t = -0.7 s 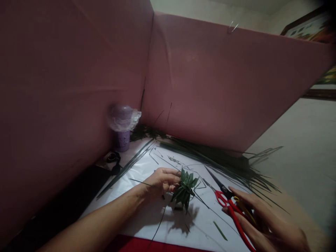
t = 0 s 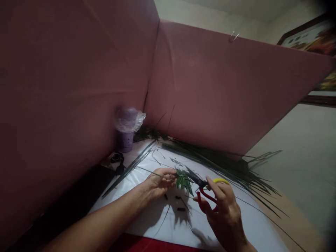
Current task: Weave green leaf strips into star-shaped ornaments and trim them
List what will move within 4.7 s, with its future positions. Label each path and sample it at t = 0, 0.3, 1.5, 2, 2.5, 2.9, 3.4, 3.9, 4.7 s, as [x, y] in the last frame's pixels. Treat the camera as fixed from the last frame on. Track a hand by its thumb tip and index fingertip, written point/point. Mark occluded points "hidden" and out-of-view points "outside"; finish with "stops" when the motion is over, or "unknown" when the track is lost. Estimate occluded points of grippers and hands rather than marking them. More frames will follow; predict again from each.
woven green leaf ornament: [183, 181] [184, 180] [188, 175] [181, 177] [189, 189] [189, 189] [190, 190] [193, 195] [188, 204]
large scissors with red and yellow handles: [207, 189] [200, 195] [205, 191] [207, 195] [204, 185] [197, 178] [197, 178] [202, 177] [204, 174]
right hand: [206, 195]/[207, 179] [202, 196]/[195, 190] [194, 181]/[197, 185] [203, 195]/[206, 188] [198, 183]/[200, 171] [193, 179]/[195, 165] [192, 179]/[194, 166] [191, 173]/[198, 163] [191, 173]/[199, 163]

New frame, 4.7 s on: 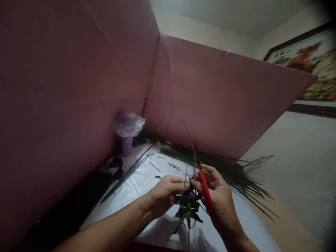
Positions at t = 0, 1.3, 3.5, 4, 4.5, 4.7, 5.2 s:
woven green leaf ornament: [188, 208] [183, 207] [180, 219] [180, 220] [178, 192] [179, 193] [179, 197]
large scissors with red and yellow handles: [203, 178] [227, 209] [242, 220] [228, 210] [221, 205] [207, 200] [212, 201]
left hand: [193, 187]/[194, 191] [193, 186]/[193, 192] [196, 202]/[196, 205] [197, 203]/[196, 207] [183, 172]/[184, 174] [183, 172]/[185, 174] [184, 179]/[185, 173]
right hand: [190, 178]/[197, 168] [221, 218]/[216, 206] [232, 225]/[230, 223] unknown

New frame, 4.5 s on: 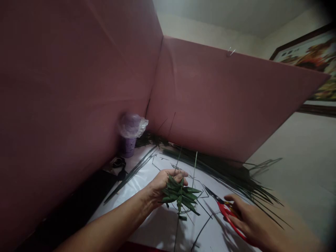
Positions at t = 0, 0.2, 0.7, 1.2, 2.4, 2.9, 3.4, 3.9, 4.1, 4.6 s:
woven green leaf ornament: [181, 195] [182, 196] [182, 199] [183, 208] [183, 218] [183, 218] [182, 219] [182, 219] [182, 215] [180, 201]
large scissors with red and yellow handles: [226, 209] [211, 203] [216, 204] [240, 225] hidden hidden hidden [235, 219] [255, 206] [209, 208]
left hand: [186, 174]/[187, 176] [187, 174]/[188, 176] [187, 181]/[188, 175] [188, 191]/[190, 180] [189, 202]/[196, 188] [190, 202]/[196, 189] [190, 201]/[197, 189] [190, 202]/[197, 189] [189, 199]/[194, 185] [186, 182]/[187, 176]
right hand: [227, 209]/[225, 201] [211, 203]/[208, 202] [213, 210]/[209, 195] [235, 244]/[227, 230] unknown

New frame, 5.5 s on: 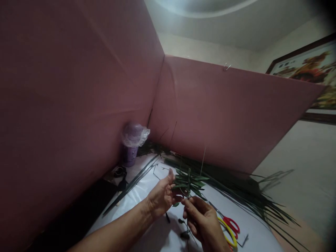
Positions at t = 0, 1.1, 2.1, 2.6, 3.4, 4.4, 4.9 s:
woven green leaf ornament: [189, 183] [189, 194] [193, 189] [201, 185] [191, 192] [189, 191] [186, 190]
left hand: [175, 171]/[183, 183] [184, 184]/[182, 191] [186, 187]/[192, 194] [191, 195]/[190, 191] [193, 204]/[193, 206] [188, 192]/[193, 203] [186, 199]/[188, 204]
right hand: [184, 199]/[186, 209] [186, 210]/[183, 216] [188, 211]/[188, 217] [196, 207]/[194, 212] [184, 213]/[182, 216] [186, 213]/[183, 219] [207, 202]/[202, 204]

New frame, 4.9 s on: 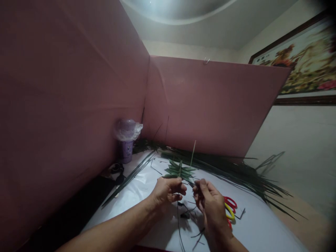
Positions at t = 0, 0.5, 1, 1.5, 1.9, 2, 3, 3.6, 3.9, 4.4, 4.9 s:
woven green leaf ornament: [181, 172] [188, 181] [189, 182] [189, 181] [188, 182] [188, 182] [187, 179] [200, 197] [203, 198] [207, 197] [207, 197]
left hand: [181, 180]/[184, 185] [189, 190]/[188, 192] [190, 190]/[188, 193] [189, 190]/[188, 192] [189, 191]/[187, 193] [189, 191]/[187, 192] [186, 187]/[186, 192] [201, 206]/[198, 216] [199, 201]/[198, 209] [197, 195]/[193, 201] [198, 195]/[194, 204]
right hand: [200, 178]/[196, 183] [200, 177]/[202, 179] [201, 176]/[205, 179] [201, 175]/[206, 180] [199, 176]/[204, 180] [199, 176]/[204, 180] [212, 167]/[202, 172] [205, 173]/[202, 176] [202, 177]/[204, 180] [205, 175]/[207, 177] [205, 175]/[207, 177]

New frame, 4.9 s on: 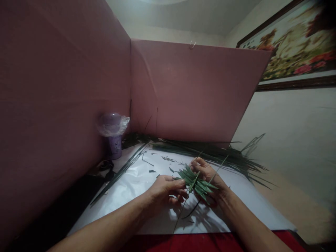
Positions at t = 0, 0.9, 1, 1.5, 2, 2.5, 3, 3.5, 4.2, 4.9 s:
woven green leaf ornament: [195, 182] [184, 165] [183, 163] [177, 157] [174, 154] [181, 158] [184, 163] stops
large scissors with red and yellow handles: [198, 189] [198, 189] [198, 189] [196, 189] [215, 196] [244, 189] [237, 188] [234, 187] [235, 188] [236, 190]
left hand: [186, 182]/[184, 191] [184, 179]/[181, 182] [182, 177]/[181, 181] [178, 172]/[177, 175] [175, 170]/[172, 172] [177, 173]/[174, 177] [179, 176]/[177, 180] stops

